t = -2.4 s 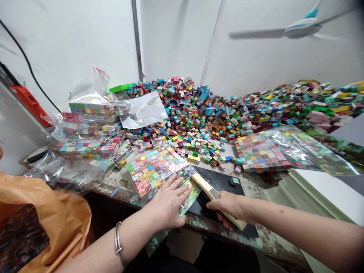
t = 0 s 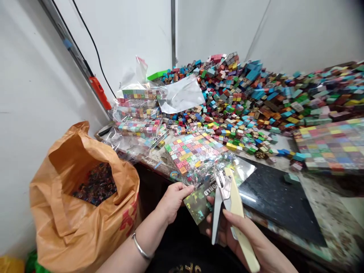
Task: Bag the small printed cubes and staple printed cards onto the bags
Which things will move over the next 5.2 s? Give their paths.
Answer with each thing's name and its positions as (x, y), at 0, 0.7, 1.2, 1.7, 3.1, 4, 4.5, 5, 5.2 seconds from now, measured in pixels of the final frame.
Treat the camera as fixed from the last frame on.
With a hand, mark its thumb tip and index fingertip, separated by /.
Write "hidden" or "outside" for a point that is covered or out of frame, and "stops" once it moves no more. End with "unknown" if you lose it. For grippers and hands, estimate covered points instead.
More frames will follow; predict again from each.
cream plier stapler: (232, 212) (230, 213) (240, 215) hidden (236, 208) (233, 210) (234, 217) (226, 227) (222, 232)
clear bag of cubes with printed card: (202, 165) (198, 166) (200, 166) (199, 164) (196, 164) (194, 164) (197, 164) stops
left hand: (195, 186)/(188, 194) (191, 185)/(190, 195) (199, 191)/(196, 194) (196, 190)/(193, 193) (195, 191)/(190, 195) (193, 190)/(188, 193) (194, 190)/(189, 193) stops
right hand: (224, 210)/(212, 202) (224, 207)/(213, 194) (234, 214)/(218, 209) unknown

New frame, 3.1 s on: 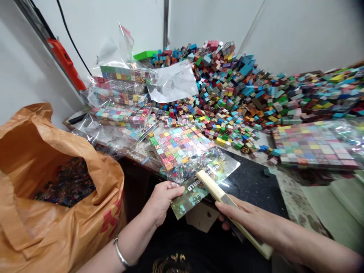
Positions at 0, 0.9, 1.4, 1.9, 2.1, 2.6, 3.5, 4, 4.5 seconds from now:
cream plier stapler: (229, 206) (223, 205) (224, 213) (217, 224) (214, 229) (203, 222) (204, 220) (197, 224) (195, 222)
left hand: (187, 189)/(182, 192) (185, 187)/(179, 190) (185, 187)/(180, 190) (189, 189)/(183, 190) (186, 186)/(182, 191) (177, 183)/(175, 191) (170, 199)/(168, 199) (176, 199)/(173, 192) (175, 187)/(172, 193)
right hand: (218, 202)/(222, 218) (217, 218)/(218, 216) (220, 232)/(216, 227) unknown

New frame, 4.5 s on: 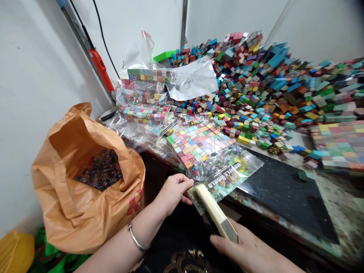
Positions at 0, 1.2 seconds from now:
right hand: (212, 236)/(207, 228) (208, 231)/(215, 236)

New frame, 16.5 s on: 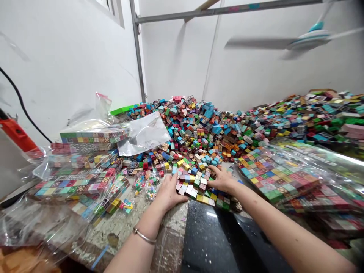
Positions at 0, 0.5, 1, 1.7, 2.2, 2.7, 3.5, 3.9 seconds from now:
bunch of small printed cubes: (193, 184) (193, 183) (192, 181) (189, 185) (188, 185) (197, 186) (226, 227) (231, 242)
right hand: (208, 182)/(209, 168) (203, 183)/(204, 167) (206, 181)/(207, 166) (194, 196)/(200, 186) (193, 197)/(196, 190) (203, 199)/(208, 195) (234, 247)/(232, 216) (232, 238)/(227, 219)

